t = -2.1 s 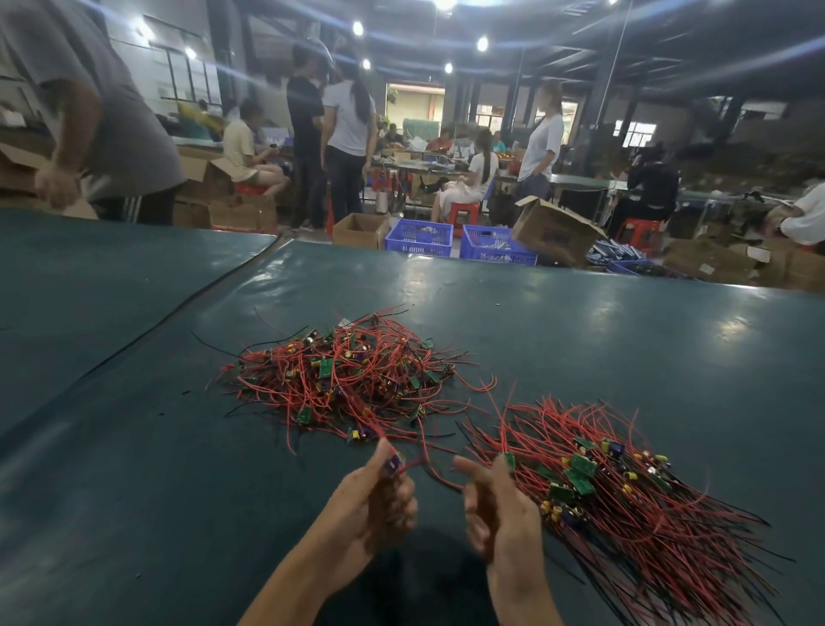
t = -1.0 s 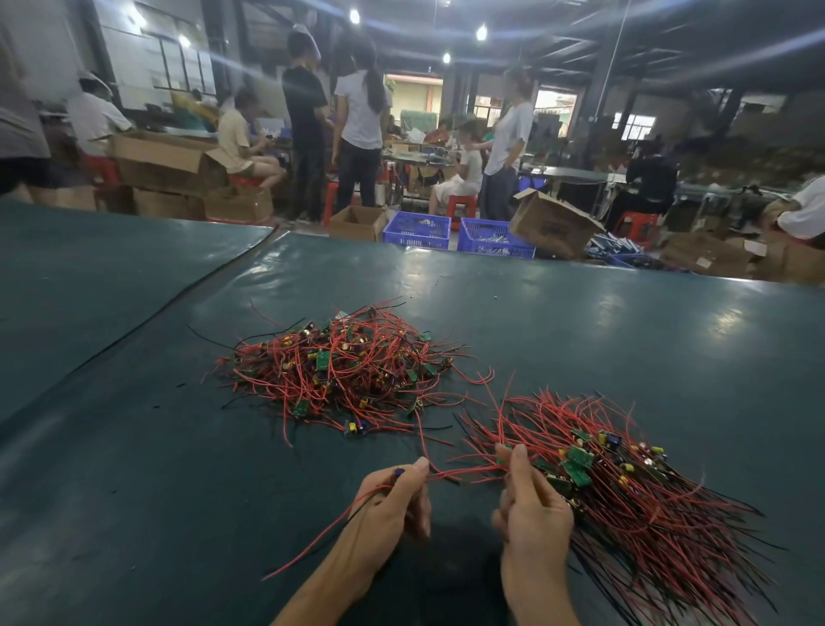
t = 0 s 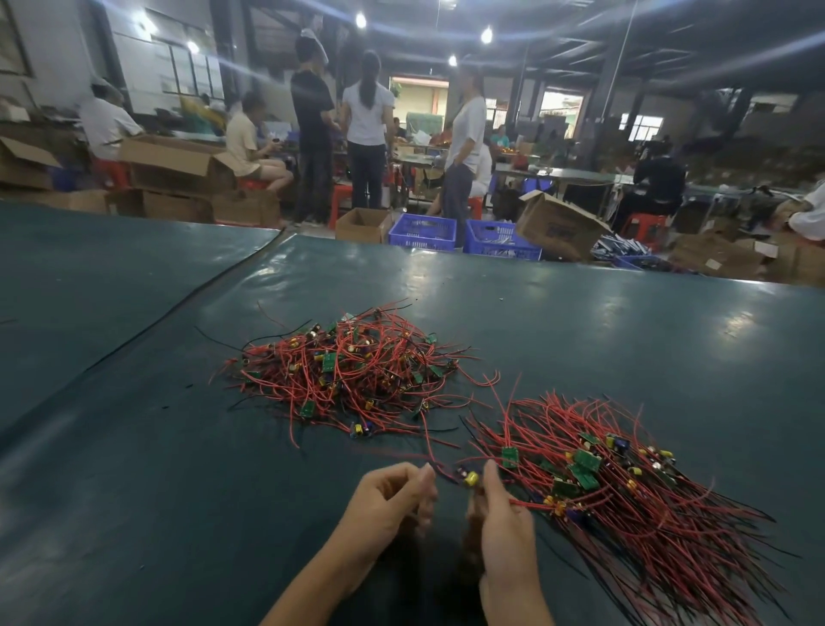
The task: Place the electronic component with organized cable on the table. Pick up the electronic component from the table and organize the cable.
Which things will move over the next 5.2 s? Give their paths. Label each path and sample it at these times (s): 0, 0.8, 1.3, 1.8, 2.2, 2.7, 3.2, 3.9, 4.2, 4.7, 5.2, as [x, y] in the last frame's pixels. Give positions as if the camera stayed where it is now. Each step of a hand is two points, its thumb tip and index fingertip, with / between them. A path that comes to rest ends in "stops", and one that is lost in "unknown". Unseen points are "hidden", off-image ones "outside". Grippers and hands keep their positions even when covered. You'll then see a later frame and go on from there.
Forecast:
small circuit board with red and black wires: [469, 478] [538, 487] hidden hidden hidden hidden hidden hidden hidden hidden hidden
small circuit board with red and black wires: [307, 409] [307, 411] [308, 413] [322, 431] [354, 426] [432, 498] [441, 501] [437, 481] [433, 486] [424, 483] [426, 483]
left hand: [434, 469]/[434, 503] [318, 425]/[303, 396] [297, 422]/[301, 414] [333, 430]/[319, 421] [359, 437]/[346, 406] [437, 510]/[420, 405] [440, 482]/[444, 457] [439, 476]/[433, 465] [446, 482]/[449, 485] [440, 472]/[440, 488] [443, 472]/[445, 488]
right hand: [481, 461]/[467, 516] [553, 452]/[519, 443] [541, 448]/[504, 447] [531, 450]/[496, 450] [528, 446]/[494, 448] [443, 468]/[444, 462] [444, 472]/[438, 477] [465, 459]/[450, 467] [447, 467]/[429, 480] [535, 451]/[514, 450] [498, 450]/[476, 450]

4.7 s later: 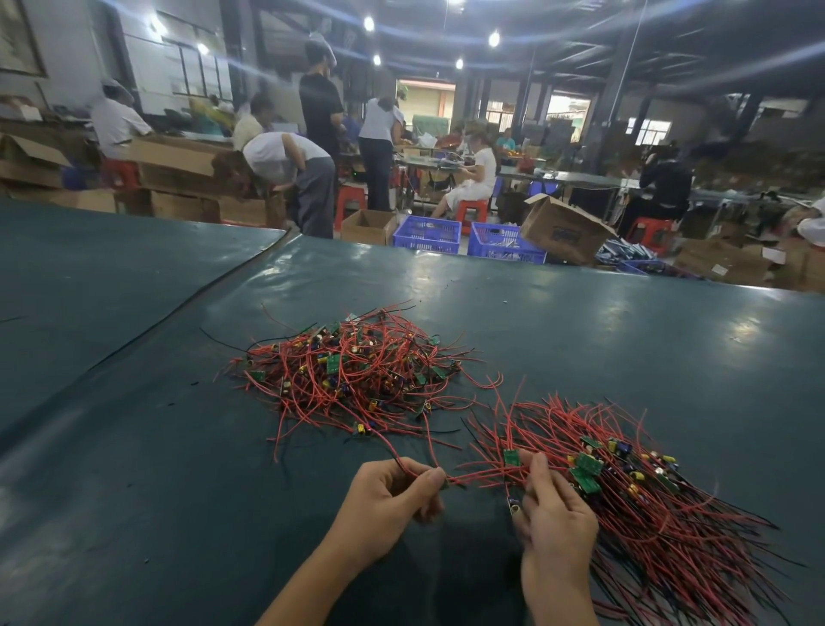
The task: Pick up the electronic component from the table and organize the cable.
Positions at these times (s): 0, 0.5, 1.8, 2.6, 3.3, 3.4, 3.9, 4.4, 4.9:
left hand: [441, 473]/[441, 489] [444, 473]/[446, 488] [438, 469]/[440, 493] [426, 471]/[449, 497] [444, 468]/[457, 495] [447, 471]/[447, 516] [434, 463]/[428, 515] [452, 473]/[434, 522] [435, 461]/[454, 501]
right hand: [536, 454]/[515, 452] [499, 452]/[478, 451] [447, 468]/[425, 464] [436, 477]/[438, 484] [449, 463]/[423, 465] [458, 458]/[425, 466] [484, 452]/[466, 459] [528, 454]/[510, 453] [434, 471]/[404, 483]

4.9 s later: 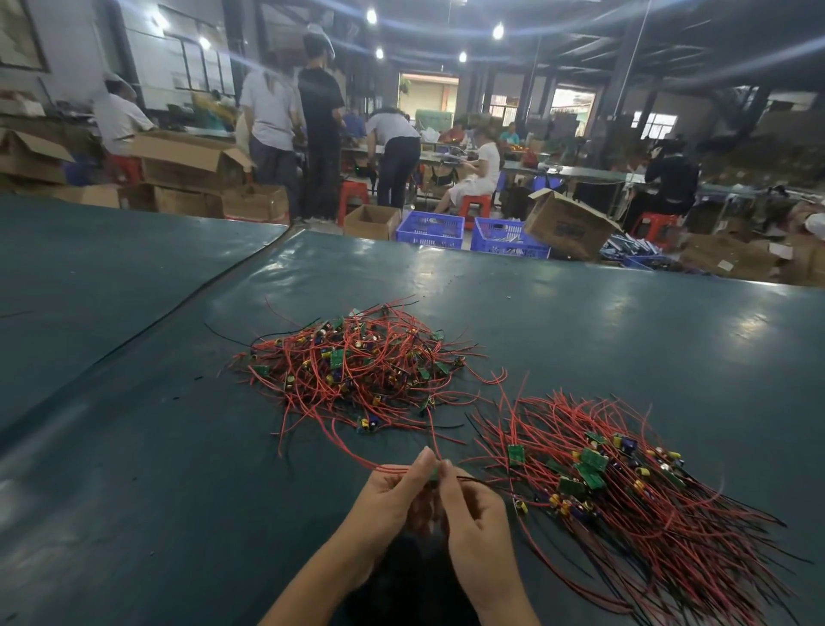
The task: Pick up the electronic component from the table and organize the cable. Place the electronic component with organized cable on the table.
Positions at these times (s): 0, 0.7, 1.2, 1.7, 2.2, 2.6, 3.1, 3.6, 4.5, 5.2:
small circuit board with red and black wires: [429, 475] [519, 454] [568, 450] hidden hidden hidden hidden hidden hidden hidden
small circuit board with red and black wires: [336, 359] [336, 359] [336, 359] [336, 359] [342, 374] [375, 418] [375, 418] [396, 438] [429, 466] [437, 483]
left hand: [439, 456]/[458, 496] [404, 428]/[409, 475] [323, 433]/[306, 410] [326, 433]/[313, 417] [366, 428]/[369, 442] [451, 510]/[443, 517] [423, 455]/[428, 485] [388, 432]/[374, 411] [428, 455]/[409, 470] [458, 485]/[449, 491]
right hand: [439, 465]/[408, 477] [525, 446]/[499, 461] [524, 455]/[555, 439] [540, 455]/[539, 443] [503, 455]/[497, 444] [445, 473]/[433, 461] [434, 477]/[418, 477] [489, 456]/[479, 458] [440, 465]/[431, 460] [477, 455]/[457, 460]

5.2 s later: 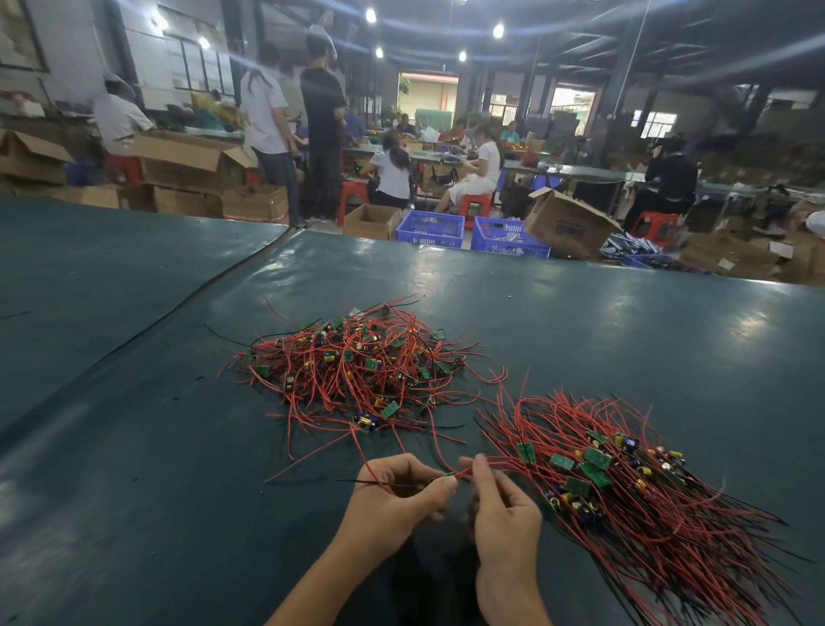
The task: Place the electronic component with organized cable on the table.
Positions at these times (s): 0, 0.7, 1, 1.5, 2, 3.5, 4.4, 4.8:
small circuit board with red and black wires: [438, 483] [432, 478] [403, 438] [414, 466] [425, 466] [434, 467] [509, 461] [540, 448]
left hand: [459, 485]/[450, 491] [445, 476]/[436, 487] [406, 442]/[410, 439] [413, 432]/[423, 492] [423, 457]/[436, 499] [456, 460]/[458, 509] [384, 443]/[385, 427] [366, 443]/[360, 419]
right hand: [478, 454]/[458, 459] [519, 445]/[501, 444] [517, 445]/[491, 442] [451, 462]/[419, 474] [455, 458]/[442, 471] [544, 446]/[520, 448] [529, 446]/[490, 477] [528, 453]/[523, 448]

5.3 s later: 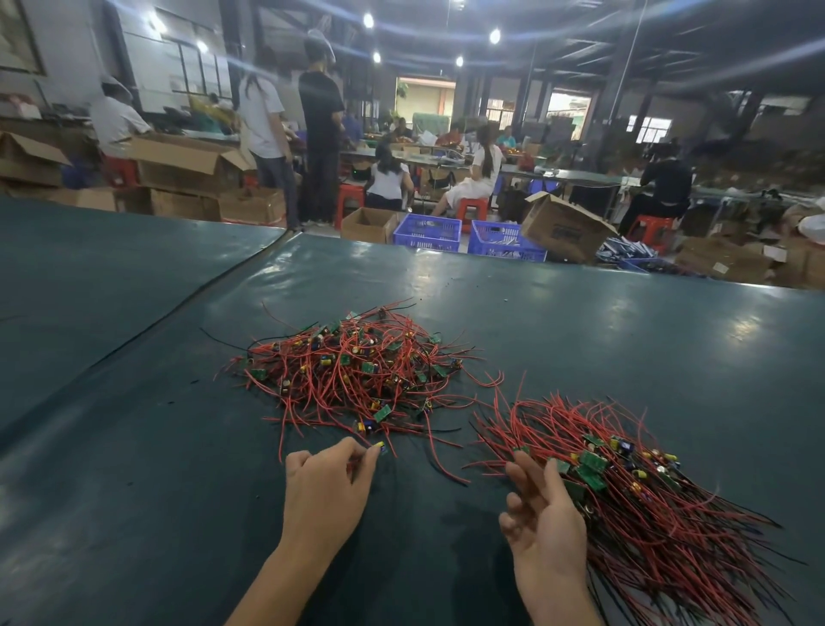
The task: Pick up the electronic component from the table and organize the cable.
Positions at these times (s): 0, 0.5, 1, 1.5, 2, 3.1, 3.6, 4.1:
small circuit board with red and black wires: [378, 445] [462, 473] [450, 463] [412, 473] [406, 469] [396, 451] [420, 480] [429, 467]
left hand: [378, 451]/[367, 473] [440, 480]/[448, 475] [425, 466]/[417, 496] [431, 464]/[426, 511] [427, 459]/[426, 520] [388, 423]/[408, 467] [421, 444]/[435, 498] [444, 472]/[453, 506]
right hand: [543, 456]/[507, 455] [463, 465]/[444, 475] [458, 466]/[444, 456] [452, 462]/[430, 457] [506, 447]/[487, 447] [504, 452]/[449, 456] [445, 467]/[435, 478] [463, 460]/[453, 464]

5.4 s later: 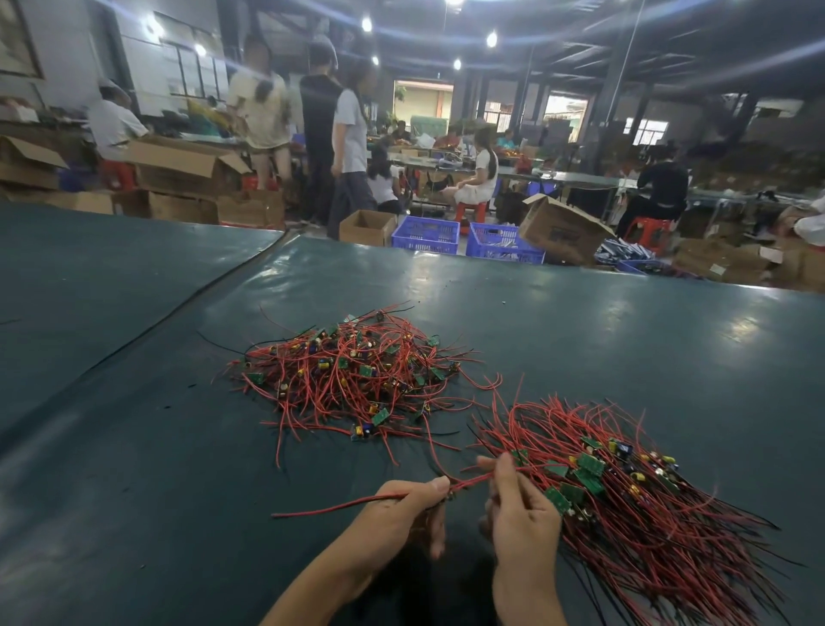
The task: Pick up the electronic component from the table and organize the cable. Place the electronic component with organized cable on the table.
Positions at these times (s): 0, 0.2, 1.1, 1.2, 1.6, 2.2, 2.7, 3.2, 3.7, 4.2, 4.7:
small circuit board with red and black wires: [443, 492] [446, 498] [524, 459] [527, 457] hidden hidden hidden hidden hidden hidden hidden
small circuit board with red and black wires: [365, 430] [365, 430] [365, 430] [365, 430] [365, 430] [391, 431] [419, 457] [410, 453] [440, 474] [430, 493] [433, 501]
left hand: [451, 471]/[440, 534] [452, 480]/[434, 540] [342, 448]/[332, 422] [333, 452]/[309, 420] [331, 446]/[316, 430] [427, 468]/[441, 480] [444, 465]/[448, 509] [414, 451]/[412, 467] [449, 482]/[440, 492] [456, 482]/[460, 515] [448, 472]/[462, 522]
right hand: [502, 455]/[475, 458] [547, 456]/[517, 460] [568, 463]/[511, 472] [577, 464]/[512, 464] [578, 457]/[545, 440] [479, 457]/[460, 444] [447, 471]/[427, 477] [486, 462]/[453, 480] [459, 464]/[443, 463] [444, 467]/[425, 483] [436, 471]/[418, 490]

